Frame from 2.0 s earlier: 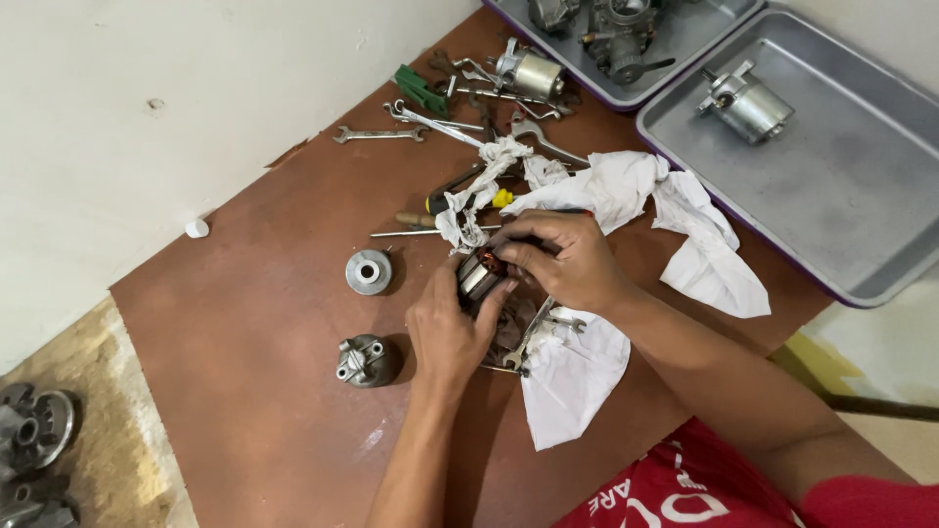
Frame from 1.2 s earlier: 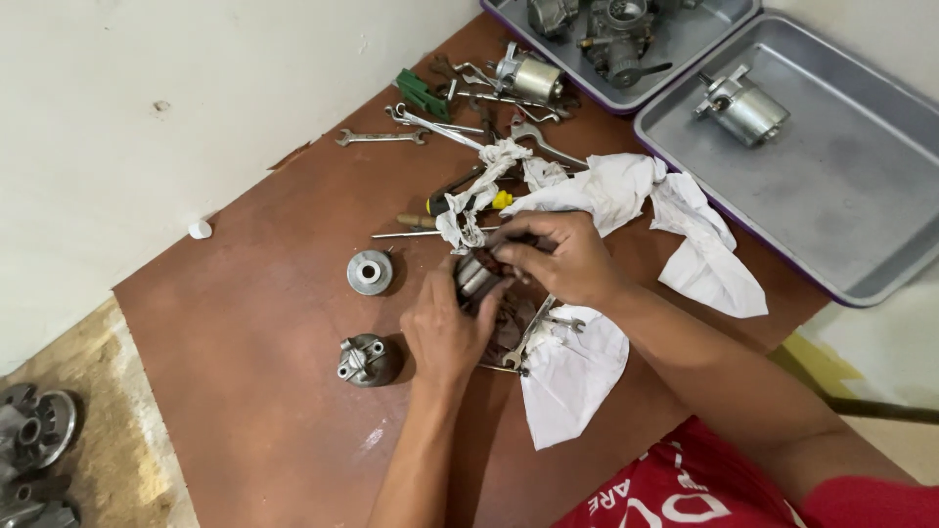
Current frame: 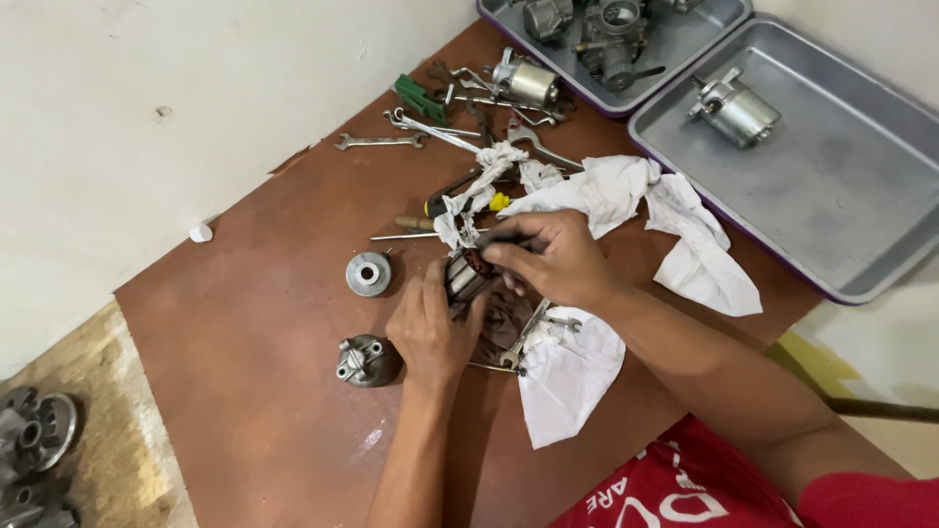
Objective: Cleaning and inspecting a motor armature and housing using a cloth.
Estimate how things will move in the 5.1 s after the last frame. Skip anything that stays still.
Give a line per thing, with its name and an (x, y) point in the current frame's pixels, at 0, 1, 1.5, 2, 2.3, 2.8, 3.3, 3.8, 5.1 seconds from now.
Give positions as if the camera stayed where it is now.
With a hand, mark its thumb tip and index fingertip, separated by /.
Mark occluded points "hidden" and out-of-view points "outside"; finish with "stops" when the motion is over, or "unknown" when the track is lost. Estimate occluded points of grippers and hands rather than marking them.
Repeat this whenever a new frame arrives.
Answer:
motor armature with copper windings: (467, 274) (447, 270) (454, 267) (442, 271) (456, 284) (446, 305) (462, 310) (473, 315) (477, 330)
left hand: (478, 295)/(439, 259) (463, 282)/(418, 250) (469, 281)/(426, 248) (471, 274)/(448, 249) (430, 282)/(475, 288) (397, 286)/(478, 316) (416, 279)/(488, 325) (430, 283)/(499, 328) (436, 292)/(503, 350)
right hand: (488, 253)/(484, 247) (481, 245)/(475, 254) (493, 241)/(483, 231) (487, 248)/(479, 222) (487, 245)/(483, 234) (482, 280)/(481, 266) (463, 276)/(457, 257) (473, 292)/(464, 281) (481, 310)/(473, 299)

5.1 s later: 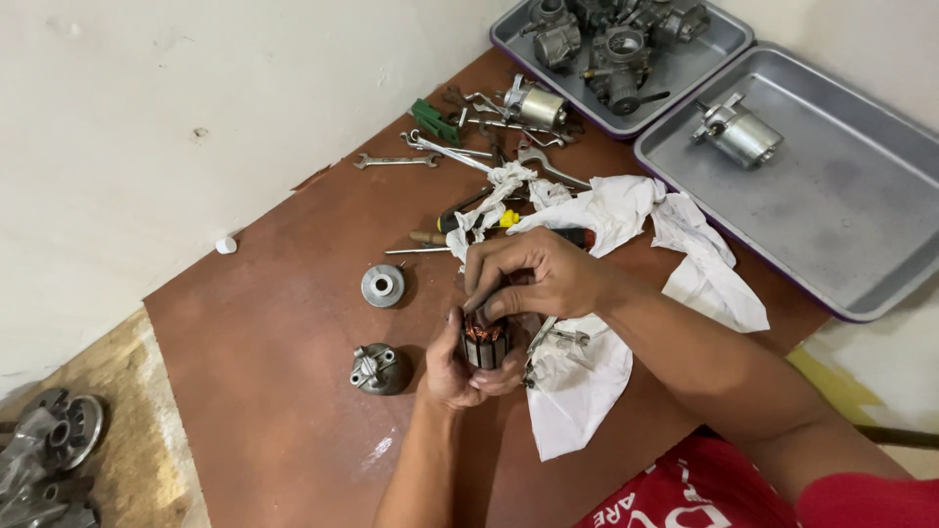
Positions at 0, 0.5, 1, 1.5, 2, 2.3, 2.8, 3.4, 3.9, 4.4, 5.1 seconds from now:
motor armature with copper windings: (484, 342) (469, 332) (437, 311) (455, 311) (477, 306) (466, 295) (448, 293) (439, 337) (443, 280) (444, 282) (460, 308)
left hand: (445, 304)/(510, 363) (434, 312)/(492, 325) (402, 296)/(463, 312) (433, 305)/(472, 315) (477, 303)/(496, 296) (447, 292)/(482, 288) (288, 312)/(333, 271) (310, 313)/(304, 297) (466, 307)/(447, 265) (469, 295)/(434, 260) (448, 314)/(491, 307)
right hand: (488, 322)/(480, 311) (501, 254)/(494, 256) (534, 282)/(525, 278) (504, 285)/(499, 269) (497, 302)/(489, 280) (467, 322)/(462, 269) (445, 289)/(433, 259) (421, 331)/(423, 315) (450, 284)/(453, 241) (449, 269)/(450, 243) (467, 276)/(457, 263)

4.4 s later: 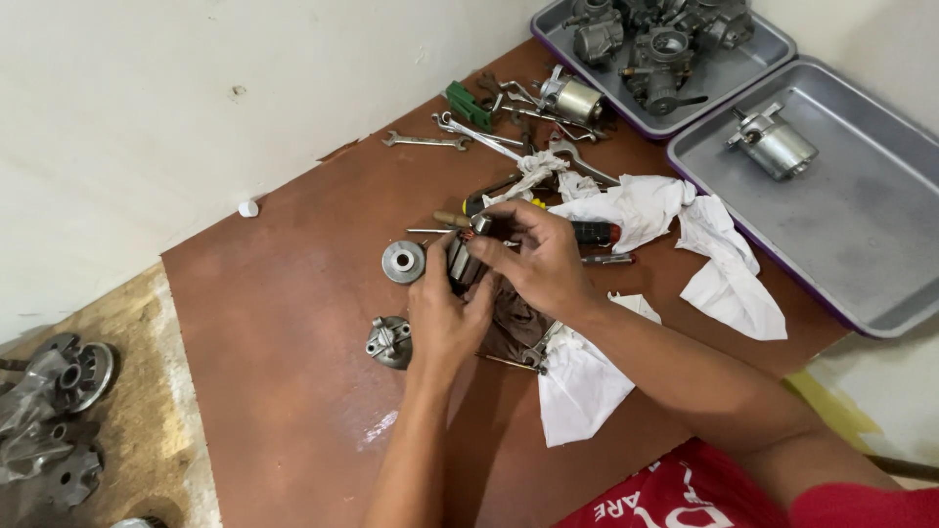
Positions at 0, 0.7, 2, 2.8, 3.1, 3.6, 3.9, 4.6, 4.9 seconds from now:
motor armature with copper windings: (468, 258) (507, 282) (512, 270) (517, 291) (518, 290) (501, 268) (486, 261) (454, 295) (455, 293)
left hand: (490, 273)/(460, 236) (473, 288)/(514, 287) (511, 279)/(495, 267) (502, 311)/(509, 294) (501, 311)/(507, 299) (488, 288)/(493, 281) (438, 264)/(471, 261) (350, 259)/(331, 240) (406, 280)/(348, 246)
right hand: (476, 245)/(478, 220) (495, 252)/(486, 239) (494, 236)/(490, 223) (525, 276)/(509, 255) (525, 280)/(508, 256) (507, 301)/(471, 250) (479, 278)/(458, 238) (444, 286)/(463, 278) (440, 284)/(473, 284)

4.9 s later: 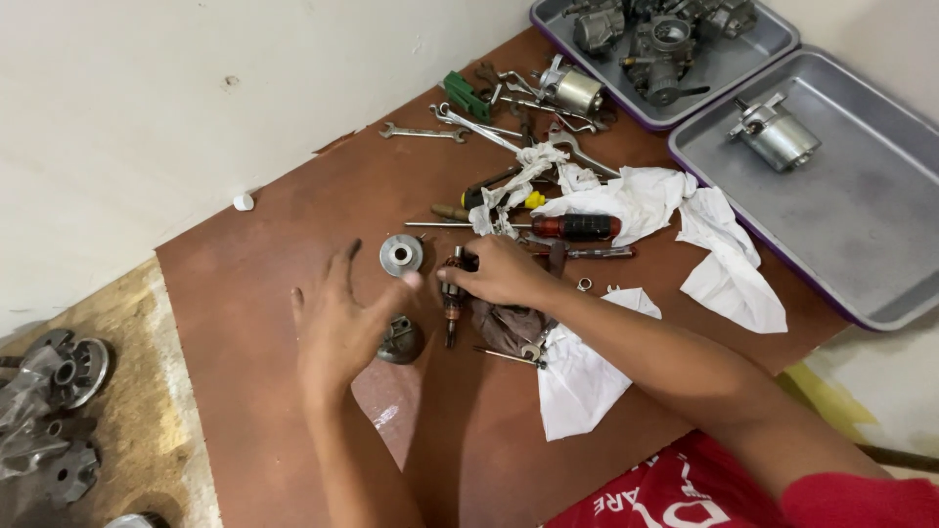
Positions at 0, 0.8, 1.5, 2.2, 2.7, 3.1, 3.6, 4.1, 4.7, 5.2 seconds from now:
motor armature with copper windings: (455, 286) (459, 288) (477, 276) stops
cylindrical metal motor housing: (401, 340) (402, 335) (399, 325) (404, 339) (440, 323) (444, 317) (427, 336) (438, 340) (440, 342) (444, 329)
left hand: (406, 272)/(346, 238) (424, 350)/(397, 295) (397, 328)/(387, 307) (343, 312)/(377, 275) (396, 299)/(408, 266) (409, 305)/(414, 261) (375, 300)/(397, 262) (395, 296)/(417, 270) (398, 300)/(419, 271) (393, 292)/(417, 267)
right hand: (441, 276)/(474, 276) (440, 272)/(473, 277) (474, 260)/(477, 251) (433, 407)/(416, 351) (467, 396)/(489, 355) (471, 397)/(431, 361) (484, 459)/(507, 413) (484, 450)/(511, 419) (474, 457)/(489, 438) (455, 451)/(405, 426)

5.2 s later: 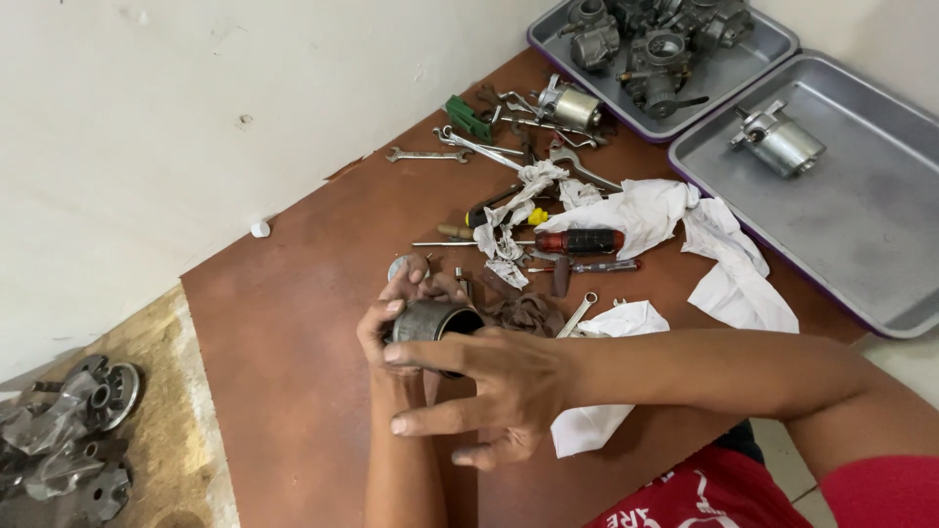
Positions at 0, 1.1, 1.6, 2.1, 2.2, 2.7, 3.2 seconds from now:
cylindrical metal motor housing: (434, 331) (435, 343) (426, 343) (448, 337) (454, 336) (457, 335) (348, 314)
left hand: (397, 303)/(419, 279) (394, 307)/(420, 280) (384, 306)/(413, 280) (404, 305)/(424, 281) (417, 307)/(427, 281) (413, 306)/(429, 278) (295, 303)/(314, 278)
right hand: (456, 454)/(405, 427) (496, 445)/(511, 400) (485, 411)/(457, 350) (496, 394)/(514, 355) (502, 414)/(516, 366) (497, 408)/(505, 371) (549, 288)/(544, 279)

